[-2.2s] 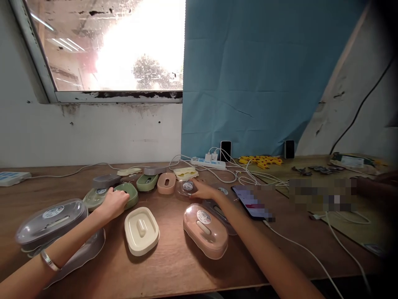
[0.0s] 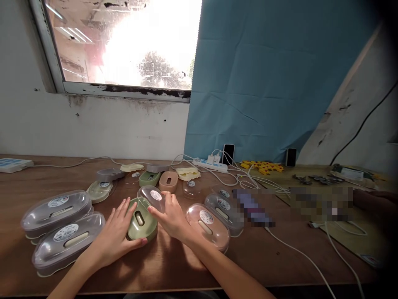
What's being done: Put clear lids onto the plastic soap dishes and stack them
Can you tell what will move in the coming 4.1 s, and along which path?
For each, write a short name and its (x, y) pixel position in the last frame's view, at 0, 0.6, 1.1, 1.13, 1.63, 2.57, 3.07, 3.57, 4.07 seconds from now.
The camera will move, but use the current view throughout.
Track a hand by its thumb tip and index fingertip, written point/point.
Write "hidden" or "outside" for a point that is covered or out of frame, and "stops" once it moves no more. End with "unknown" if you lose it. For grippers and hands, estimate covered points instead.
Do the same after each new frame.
larger green soap dish body: (141, 221) (149, 219) (154, 223) stops
larger clear lid with sticker: (152, 198) (153, 198) (158, 194) (159, 193) (163, 187) (157, 190) (155, 193) (159, 192) (155, 217)
left hand: (143, 236)/(137, 204) (156, 226)/(152, 197) (160, 210)/(157, 195) (160, 208)/(156, 196) (160, 205)/(158, 203) (160, 205)/(158, 204) (161, 208)/(161, 203) (153, 188)/(152, 186) (160, 194)/(162, 196)
right hand: (148, 208)/(160, 194) (151, 205)/(160, 195) (157, 199)/(165, 195) (158, 197)/(166, 194) (163, 193)/(170, 187) (155, 199)/(164, 188) (153, 202)/(162, 190) (155, 204)/(163, 187) (162, 233)/(151, 208)

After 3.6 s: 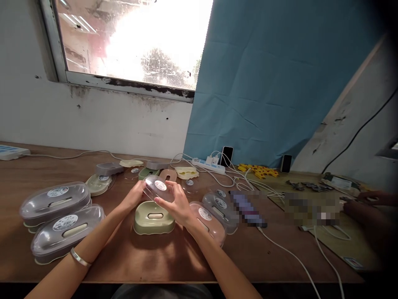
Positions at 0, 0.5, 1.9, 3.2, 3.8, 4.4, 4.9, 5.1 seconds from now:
larger cream soap dish base: (154, 232) (154, 232) (151, 224) hidden hidden hidden hidden hidden
larger green soap dish body: (154, 218) (154, 221) (152, 211) (149, 211) (147, 211) (77, 212) (81, 215) (81, 215)
larger clear lid with sticker: (159, 189) (154, 212) (153, 205) (150, 206) (148, 206) (76, 205) (81, 205) (81, 205)
pink soap dish with clear lid: (207, 223) (207, 223) (207, 223) (191, 217) (188, 215) (168, 210) (116, 191) (116, 191)
left hand: (152, 185)/(152, 182) (160, 191)/(161, 193) (150, 219)/(157, 195) (161, 222)/(165, 192) (157, 220)/(166, 193) (83, 212)/(95, 187) (128, 221)/(136, 194) (144, 232)/(154, 210)
right hand: (155, 200)/(163, 184) (161, 228)/(151, 203) (174, 200)/(171, 184) (187, 236)/(184, 206) (184, 228)/(180, 204) (172, 228)/(168, 202) (176, 204)/(175, 177) (217, 213)/(217, 191)

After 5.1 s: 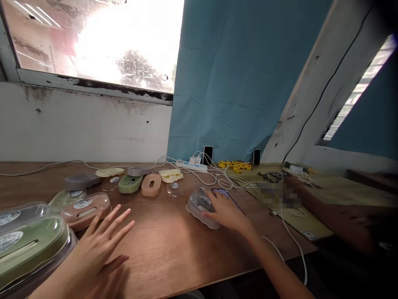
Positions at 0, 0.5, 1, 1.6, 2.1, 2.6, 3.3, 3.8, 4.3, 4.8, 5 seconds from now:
grey soap dish with clear lid: (203, 208) (129, 217) (99, 223) (103, 218) stops
small pink soap dish body: (151, 184) (151, 184) (151, 184) (164, 205) (158, 218) (157, 225) (158, 223) (156, 223) (152, 226) stops
small clear lid with sticker: (173, 189) (173, 189) (175, 187) (185, 190) (165, 194) (157, 210) (158, 216) (156, 217) (152, 218) stops
left hand: (127, 248)/(137, 222) (159, 213)/(163, 196) (135, 207)/(141, 196) (165, 213)/(160, 210) (150, 229)/(147, 193) (153, 216)/(151, 197) (153, 233)/(158, 202) (153, 233)/(157, 201) (147, 234)/(152, 200) stops
right hand: (202, 213)/(201, 191) (157, 228)/(153, 194) (167, 200)/(167, 187) (176, 198)/(188, 184) (175, 210)/(170, 183) (165, 218)/(161, 193) (167, 237)/(157, 201) (160, 240)/(152, 204) (154, 241)/(147, 209) stops

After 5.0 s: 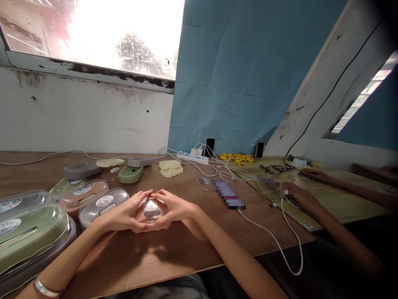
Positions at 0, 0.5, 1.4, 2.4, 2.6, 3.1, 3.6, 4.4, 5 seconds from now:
small pink soap dish body: (151, 215) (154, 219) (156, 216) (156, 214) (156, 215) (157, 218) (154, 192) (167, 205) (161, 210)
small clear lid with sticker: (151, 208) (153, 209) (156, 206) (156, 204) (156, 206) (155, 208) (151, 184) (166, 197) (159, 201)
small cream soap dish base: (170, 164) (170, 164) (170, 164) (170, 164) (169, 165) (167, 166) (164, 209) (169, 214) (162, 221)
left hand: (146, 224)/(154, 192) (145, 228)/(156, 197) (152, 223)/(158, 193) (149, 222)/(157, 199) (148, 224)/(156, 198) (147, 226)/(153, 201) (152, 203)/(147, 177) (166, 217)/(165, 194) (164, 207)/(163, 191)
right hand: (154, 229)/(146, 197) (166, 223)/(152, 198) (167, 221)/(156, 198) (164, 206)/(157, 192) (166, 175)/(166, 168) (167, 171)/(169, 168) (175, 201)/(172, 193) (179, 197)/(180, 197) (174, 199)/(176, 202)

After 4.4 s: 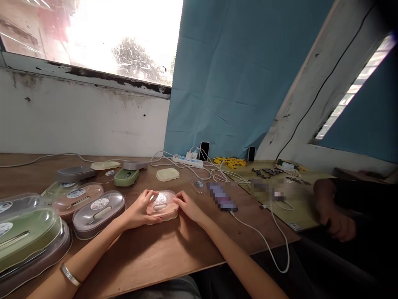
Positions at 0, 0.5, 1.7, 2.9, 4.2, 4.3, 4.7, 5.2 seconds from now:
small pink soap dish body: (162, 208) (155, 213) stops
small cream soap dish base: (164, 217) (157, 224) (158, 228) stops
small green soap dish body: (126, 177) (126, 177) hidden (160, 180) (164, 181) stops
small cream soap dish base: (167, 174) (167, 174) (167, 174) (163, 190) stops
left hand: (161, 219)/(160, 196) (159, 210)/(159, 194) unknown
right hand: (174, 199)/(175, 200) (169, 202)/(171, 204) (181, 191)/(179, 185) (166, 192)/(173, 173) (166, 190)/(171, 177) (166, 188)/(171, 177) stops

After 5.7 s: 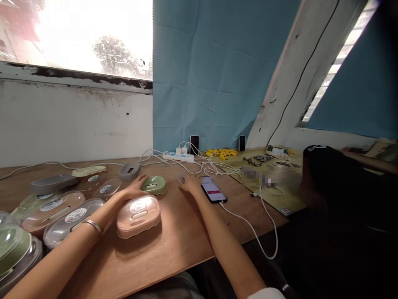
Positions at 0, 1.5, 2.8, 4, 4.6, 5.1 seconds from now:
small pink soap dish body: (139, 218) (139, 218) (139, 218) (139, 218) (173, 186) (186, 183)
small clear lid with sticker: (138, 208) (138, 208) (138, 208) (138, 208) (173, 180) (185, 177)
small cream soap dish base: (139, 232) (139, 232) (139, 232) (139, 232) (174, 194) (186, 189)
small green soap dish body: (154, 184) (148, 189) (150, 191) (158, 172) stops
small cream soap dish base: (156, 193) hidden hidden (157, 179) stops
small clear lid with sticker: (184, 181) (145, 185) (148, 187) (160, 167) stops
small grey soap dish body: (130, 171) (130, 171) (130, 171) (130, 171) (130, 173) (138, 168)
left hand: (150, 186)/(151, 178) (145, 184)/(145, 177) (146, 182)/(146, 177) (132, 186)/(127, 181) (130, 181)/(118, 178) (141, 170)/(135, 166)
right hand: (176, 177)/(183, 172) (152, 197)/(148, 184) (153, 198)/(149, 184) (146, 199)/(140, 192) (177, 177)/(171, 176) (164, 181)/(159, 176)

